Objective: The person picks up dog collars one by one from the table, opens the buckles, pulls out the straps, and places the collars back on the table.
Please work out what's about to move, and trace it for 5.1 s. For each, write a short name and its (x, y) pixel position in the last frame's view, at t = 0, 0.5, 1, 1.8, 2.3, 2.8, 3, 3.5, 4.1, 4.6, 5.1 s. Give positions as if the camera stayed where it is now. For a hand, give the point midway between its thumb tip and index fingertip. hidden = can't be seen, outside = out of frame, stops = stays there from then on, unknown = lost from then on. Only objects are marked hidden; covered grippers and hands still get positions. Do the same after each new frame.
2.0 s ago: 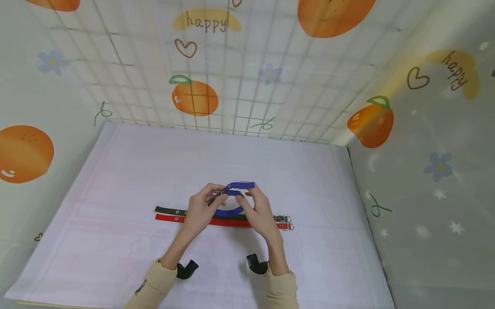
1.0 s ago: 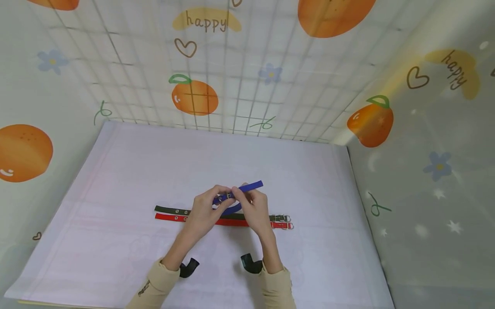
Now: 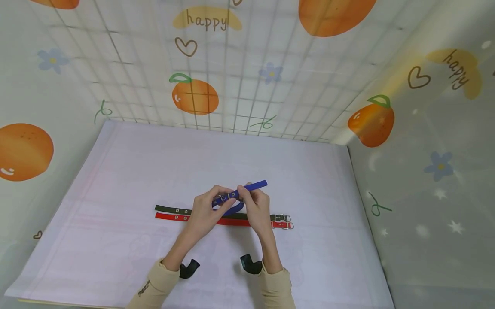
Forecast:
blue dog collar: (233, 198) (231, 200) (231, 200) (228, 204) (227, 206) (228, 207) (228, 207) (228, 206) (228, 204) (230, 206) (232, 203)
right hand: (256, 191) (252, 190) (252, 192) (246, 191) (246, 192) (246, 194) (247, 194) (248, 196) (250, 191) (249, 196) (252, 193)

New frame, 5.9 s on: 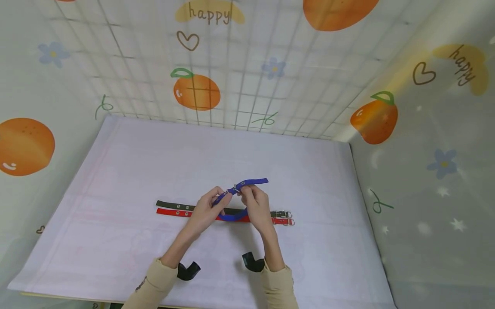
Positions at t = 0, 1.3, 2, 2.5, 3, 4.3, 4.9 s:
blue dog collar: (234, 200) (234, 201) (234, 202) (233, 203) (232, 205) (230, 212) (229, 222)
left hand: (245, 198) (249, 195) (248, 197) (252, 193) (245, 199) (244, 199) (235, 192)
right hand: (257, 190) (258, 191) (261, 189) (259, 190) (259, 189) (259, 188) (267, 183)

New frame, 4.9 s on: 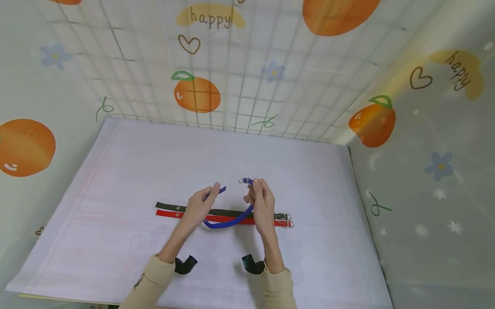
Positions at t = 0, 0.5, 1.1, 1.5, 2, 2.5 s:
blue dog collar: (228, 223) (230, 206) (229, 197) (226, 199) (224, 205) (223, 205)
left hand: (235, 194) (206, 174) (188, 179) (186, 184) (187, 190) (185, 193)
right hand: (267, 185) (292, 174) (305, 180) (300, 191) (298, 198) (295, 201)

